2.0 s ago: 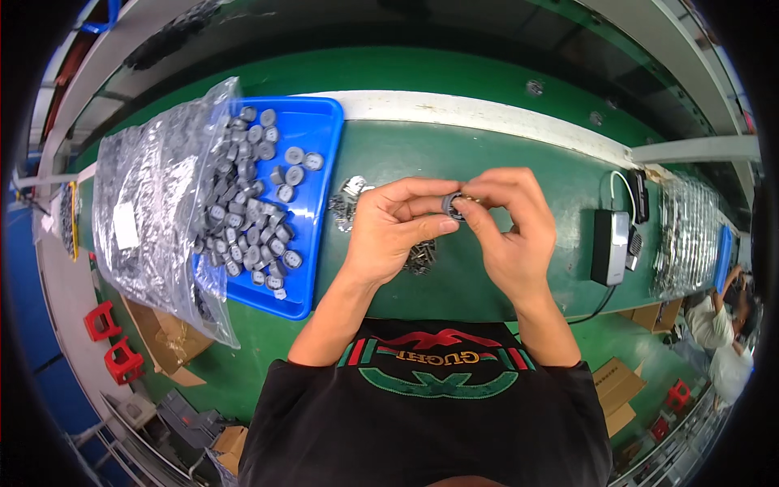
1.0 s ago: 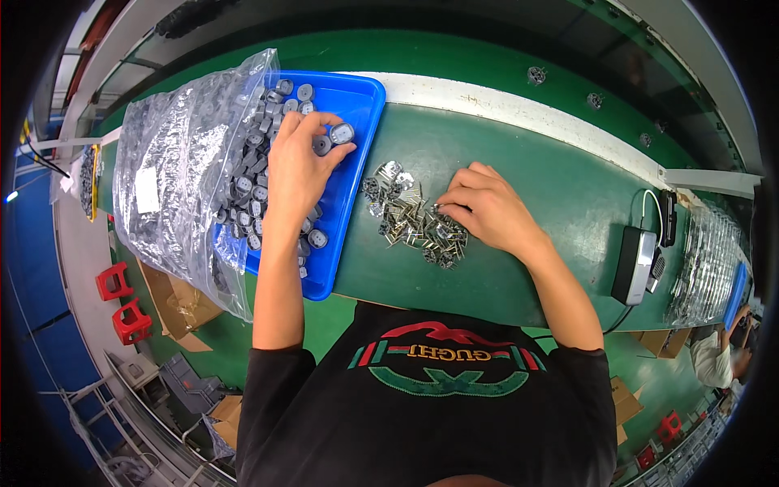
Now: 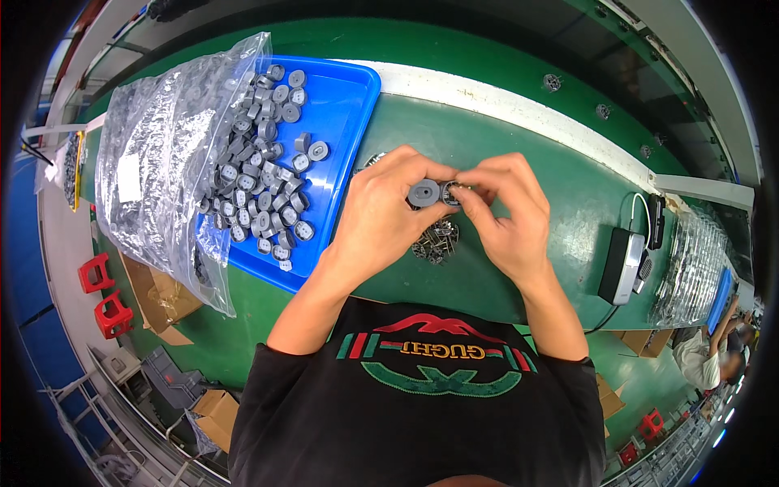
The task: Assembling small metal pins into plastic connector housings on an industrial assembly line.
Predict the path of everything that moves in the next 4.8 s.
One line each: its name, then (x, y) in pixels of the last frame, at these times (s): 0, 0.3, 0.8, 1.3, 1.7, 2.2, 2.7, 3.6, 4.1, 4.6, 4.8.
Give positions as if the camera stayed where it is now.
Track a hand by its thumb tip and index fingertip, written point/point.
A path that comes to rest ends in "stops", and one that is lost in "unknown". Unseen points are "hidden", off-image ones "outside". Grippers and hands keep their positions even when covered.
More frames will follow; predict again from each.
gray round connector housing: (450, 192) (466, 145) (585, 109) stops
gray round connector housing: (424, 194) (403, 180) (306, 166) (365, 159) (425, 175) (423, 167) (506, 62) (528, 77) stops
gray round connector housing: hidden hidden hidden (299, 142) (299, 142) (299, 142) (308, 143) (328, 144) (374, 162) (448, 192) (445, 189)
metal pin insert: hidden hidden hidden (462, 195) (446, 177) (441, 167) hidden hidden hidden hidden hidden
metal pin insert: hidden hidden hidden hidden hidden hidden hidden (388, 156) (449, 167) (459, 193) (455, 188)
left hand: (447, 205)/(445, 176) (426, 183)/(404, 167) (306, 168)/(307, 155) (349, 161)/(370, 138) (407, 176)/(426, 152) (415, 171)/(418, 150) (311, 144)/(302, 140) (355, 160)/(342, 124) (400, 187)/(400, 145) (450, 217)/(459, 178) (452, 214)/(455, 166)
right hand: (458, 189)/(464, 174) (468, 145)/(468, 128) (497, 121)/(491, 106) (470, 200)/(455, 188) (454, 185)/(453, 167) (436, 173)/(437, 157) (512, 60)/(524, 53) (384, 161)/(379, 144) (448, 171)/(440, 159) (465, 196)/(469, 182) (460, 191)/(463, 176)

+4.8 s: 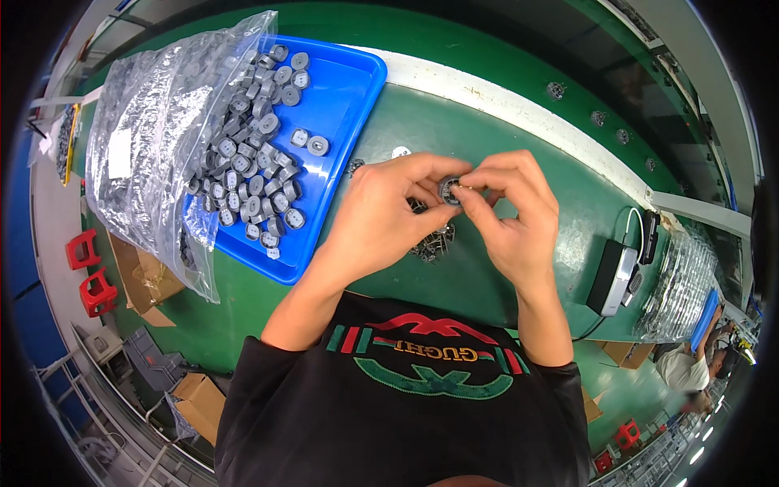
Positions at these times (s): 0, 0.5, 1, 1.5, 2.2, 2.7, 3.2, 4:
gray round connector housing: (452, 190) (514, 66) (600, 127) stops
gray round connector housing: (318, 146) (318, 146) (321, 126) (397, 161) (407, 188) (374, 179) (324, 212) (422, 195)
gray round connector housing: (299, 138) (301, 139) (302, 140) (363, 169) hidden hidden hidden (383, 211)
metal pin insert: hidden hidden hidden (439, 177) (445, 182) (429, 203) (349, 211) (463, 193)
left hand: (449, 214)/(457, 165) (304, 159)/(321, 127) (331, 145)/(321, 120) (404, 183)/(403, 143) (428, 209)/(425, 163) (376, 188)/(390, 155) (332, 224)/(341, 182) (426, 215)/(425, 173)
right hand: (459, 191)/(464, 175) (514, 71)/(521, 66) (414, 166)/(400, 158) (446, 176)/(447, 159) (450, 190)/(456, 178) (435, 209)/(431, 201) (354, 215)/(348, 206) (466, 190)/(471, 177)

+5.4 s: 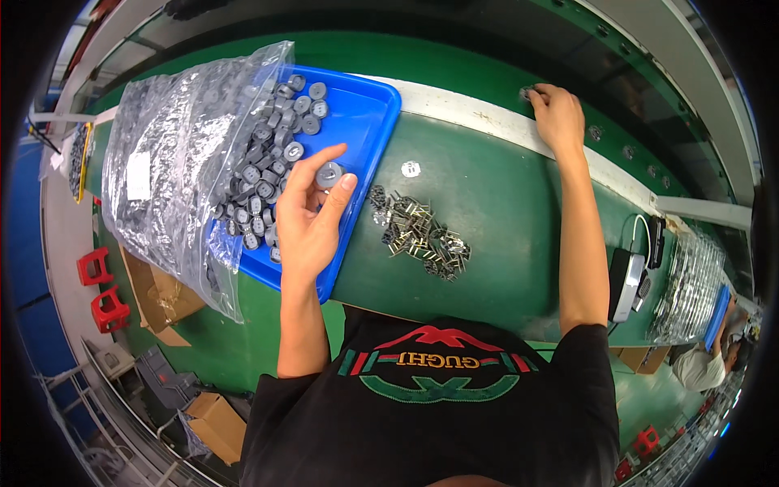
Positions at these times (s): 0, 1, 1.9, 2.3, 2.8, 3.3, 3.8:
gray round connector housing: (527, 94) (564, 113) stops
gray round connector housing: (329, 175) (385, 186) (534, 184) (563, 223) (477, 106) (465, 78) (465, 78)
metal pin insert: (410, 169) (457, 175) (550, 204) (536, 207) hidden hidden hidden
left hand: (354, 177)/(349, 152) (368, 189)/(382, 168) (469, 170)/(487, 143) (489, 196)/(505, 166) (456, 103)/(460, 89) (426, 91)/(424, 79) (333, 221)/(353, 181)
right hand: (537, 93)/(539, 80) (429, 182)/(434, 172) (533, 201)/(545, 196) (524, 199)/(537, 192) (469, 230)/(463, 207) (470, 230)/(468, 218) (479, 221)/(480, 200)

